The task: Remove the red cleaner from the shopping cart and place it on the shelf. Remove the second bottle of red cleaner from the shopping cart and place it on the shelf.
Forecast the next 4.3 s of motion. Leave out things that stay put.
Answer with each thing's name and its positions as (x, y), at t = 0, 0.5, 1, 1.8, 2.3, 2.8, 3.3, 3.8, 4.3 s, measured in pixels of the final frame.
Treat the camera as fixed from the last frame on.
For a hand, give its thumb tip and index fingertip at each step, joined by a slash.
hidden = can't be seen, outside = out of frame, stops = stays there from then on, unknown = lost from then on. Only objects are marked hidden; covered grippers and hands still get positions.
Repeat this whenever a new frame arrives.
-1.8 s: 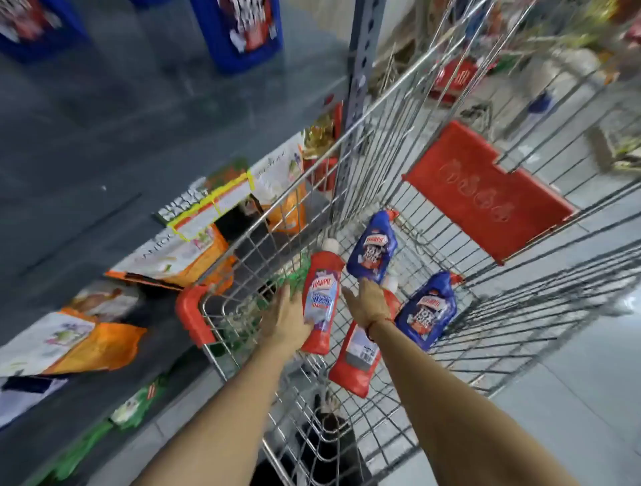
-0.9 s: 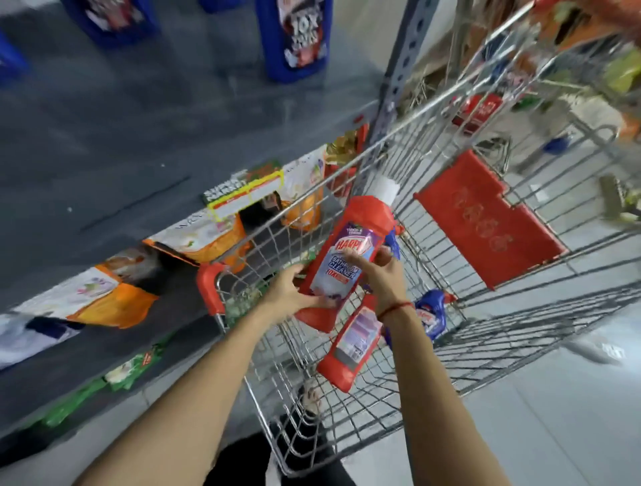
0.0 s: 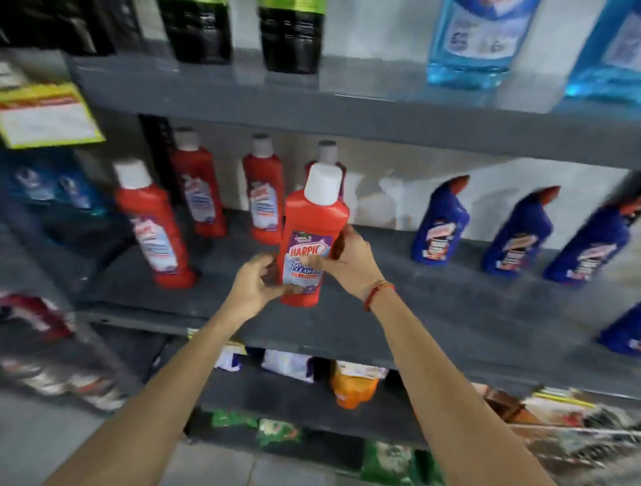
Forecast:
red Harpic cleaner bottle: (311, 241) (241, 244) stops
red Harpic cleaner bottle: outside outside outside outside outside outside outside (383, 252) (323, 251)
left hand: (303, 290)/(290, 265) (244, 289)/(236, 269) (367, 341)/(367, 333) outside outside outside (585, 428)/(569, 409) (378, 300)/(358, 275) (327, 293)/(314, 265)
right hand: (302, 261)/(318, 231) (235, 254)/(250, 225) (408, 309)/(414, 301) outside outside outside (625, 388)/(635, 378) (377, 262)/(383, 239) (317, 263)/(322, 235)

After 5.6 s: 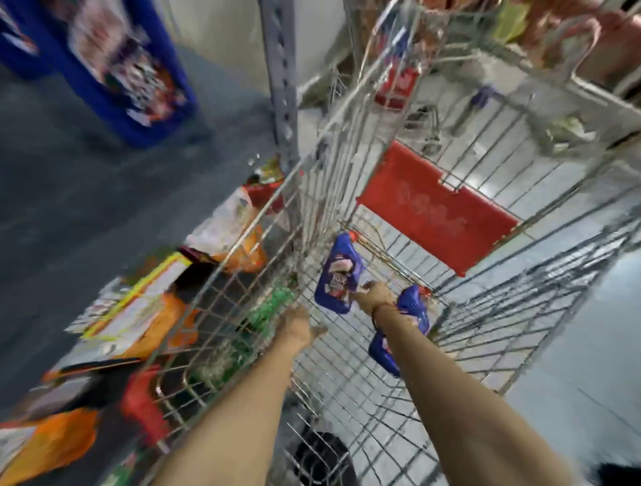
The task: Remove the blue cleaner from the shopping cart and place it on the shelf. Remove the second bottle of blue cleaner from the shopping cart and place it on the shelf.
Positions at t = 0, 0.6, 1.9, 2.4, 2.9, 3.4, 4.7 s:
blue Harpic cleaner bottle: (340, 274) (339, 276) outside outside stops
blue Harpic cleaner bottle: (404, 327) (404, 327) (404, 327) (404, 327) (404, 327) (399, 331) (280, 285)
left hand: (327, 323)/(303, 306) (338, 300)/(329, 295) outside outside (320, 325)/(311, 291) (374, 351)/(368, 345) (274, 350)/(260, 307)
right hand: (351, 291)/(365, 287) (339, 291)/(351, 282) outside outside (348, 244)/(357, 239) (400, 311)/(410, 313) (287, 258)/(300, 250)

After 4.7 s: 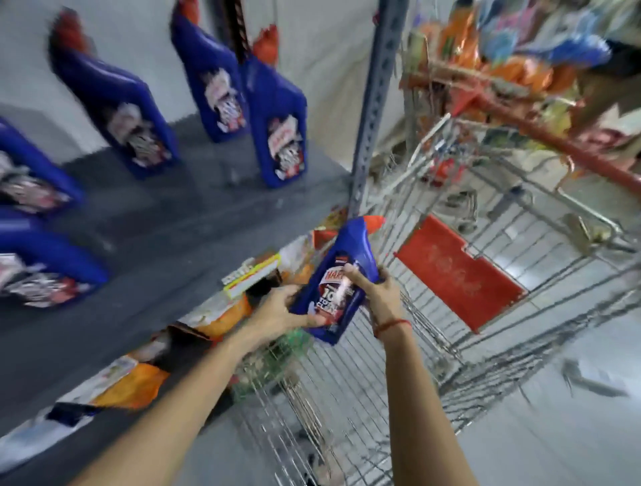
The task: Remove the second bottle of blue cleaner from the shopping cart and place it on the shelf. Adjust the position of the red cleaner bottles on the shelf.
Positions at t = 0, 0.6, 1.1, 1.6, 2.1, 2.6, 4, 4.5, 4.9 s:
blue Harpic cleaner bottle: (339, 283) (136, 162) (149, 178) (165, 171) (174, 168) (182, 180) stops
left hand: (326, 325)/(318, 300) (190, 232)/(167, 207) (183, 235)/(158, 216) (185, 226)/(161, 214) (182, 229)/(167, 220) (30, 314)/(24, 320) outside outside outside
right hand: (342, 271)/(351, 268) (158, 181)/(170, 131) (174, 214)/(182, 165) (199, 221)/(200, 192) (206, 216)/(204, 192) (148, 245)/(160, 234) (99, 278)/(107, 260) outside outside

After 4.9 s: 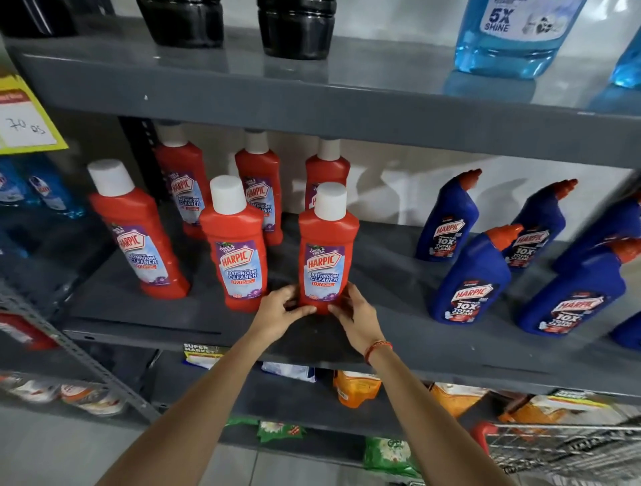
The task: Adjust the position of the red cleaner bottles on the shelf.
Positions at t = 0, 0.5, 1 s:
left hand: (315, 309)/(309, 288) (218, 298)/(197, 309) (235, 308)/(236, 282)
right hand: (330, 305)/(335, 283) (254, 308)/(272, 278) (242, 301)/(257, 280)

